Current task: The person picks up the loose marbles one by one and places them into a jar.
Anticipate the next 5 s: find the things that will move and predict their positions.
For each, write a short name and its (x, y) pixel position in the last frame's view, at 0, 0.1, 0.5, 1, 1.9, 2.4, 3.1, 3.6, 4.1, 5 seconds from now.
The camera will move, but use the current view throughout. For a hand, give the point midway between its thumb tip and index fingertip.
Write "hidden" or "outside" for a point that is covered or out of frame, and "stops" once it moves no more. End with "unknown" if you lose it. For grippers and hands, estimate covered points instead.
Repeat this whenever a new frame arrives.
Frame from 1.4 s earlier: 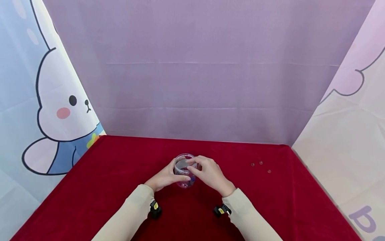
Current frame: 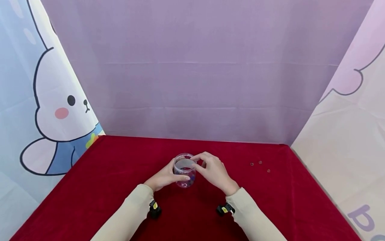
small glass marble: (268, 171) (268, 171) (268, 171) (268, 171) hidden hidden (268, 168) (269, 167) (269, 167) (263, 164)
right hand: (191, 163) (193, 162) (208, 161) (224, 163) (253, 162) (262, 164) (267, 167) (267, 168) (268, 168) (262, 165)

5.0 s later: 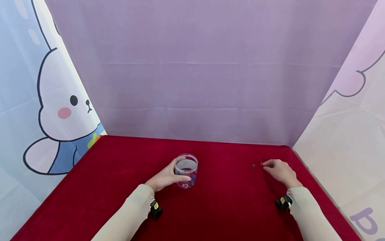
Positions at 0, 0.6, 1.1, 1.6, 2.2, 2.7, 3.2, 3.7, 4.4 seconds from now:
small glass marble: (264, 166) (256, 161) (249, 159) (240, 158) (227, 156) (217, 155) (204, 157) (194, 161) (186, 164)
right hand: (263, 167) (255, 162) (248, 161) (239, 159) (226, 157) (216, 157) (203, 159) (192, 162) (184, 166)

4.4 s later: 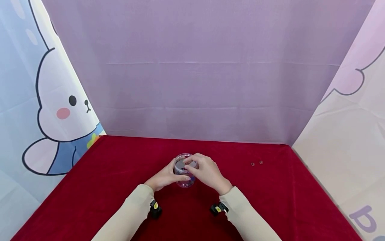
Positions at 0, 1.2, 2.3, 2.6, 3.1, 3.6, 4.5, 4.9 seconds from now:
right hand: (183, 165) (182, 166) (188, 162) (199, 158) (215, 159) (231, 160) (250, 162) (252, 164)

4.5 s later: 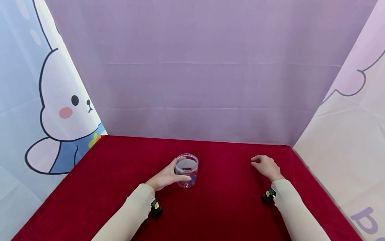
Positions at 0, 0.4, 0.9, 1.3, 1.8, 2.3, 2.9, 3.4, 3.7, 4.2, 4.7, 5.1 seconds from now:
small glass marble: hidden (253, 164) (254, 164) (253, 164) (250, 160) (245, 158) (238, 156) (228, 156) (220, 155) (208, 155) (198, 160) (191, 162)
right hand: (251, 162) (253, 164) (254, 164) (253, 164) (248, 161) (244, 159) (238, 158) (227, 157) (219, 157) (207, 157) (196, 161) (189, 164)

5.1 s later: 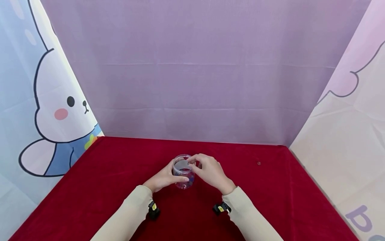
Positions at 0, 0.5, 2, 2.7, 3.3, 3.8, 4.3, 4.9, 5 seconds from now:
right hand: (187, 165) (184, 166) (201, 163) (221, 162) (237, 162) (248, 160) (254, 161) (258, 161) (258, 161)

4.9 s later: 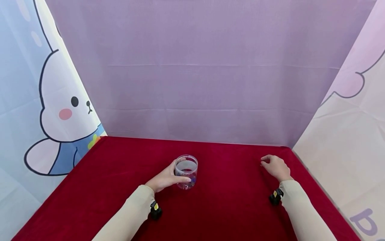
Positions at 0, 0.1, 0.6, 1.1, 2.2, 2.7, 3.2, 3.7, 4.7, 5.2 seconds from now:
small glass marble: (261, 165) (261, 165) (260, 164) (261, 165) (257, 159) (249, 156) (240, 155) (230, 155) (205, 159) (195, 160)
right hand: (261, 162) (261, 162) (260, 165) (260, 166) (256, 160) (248, 157) (239, 156) (230, 156) (204, 161) (193, 162)

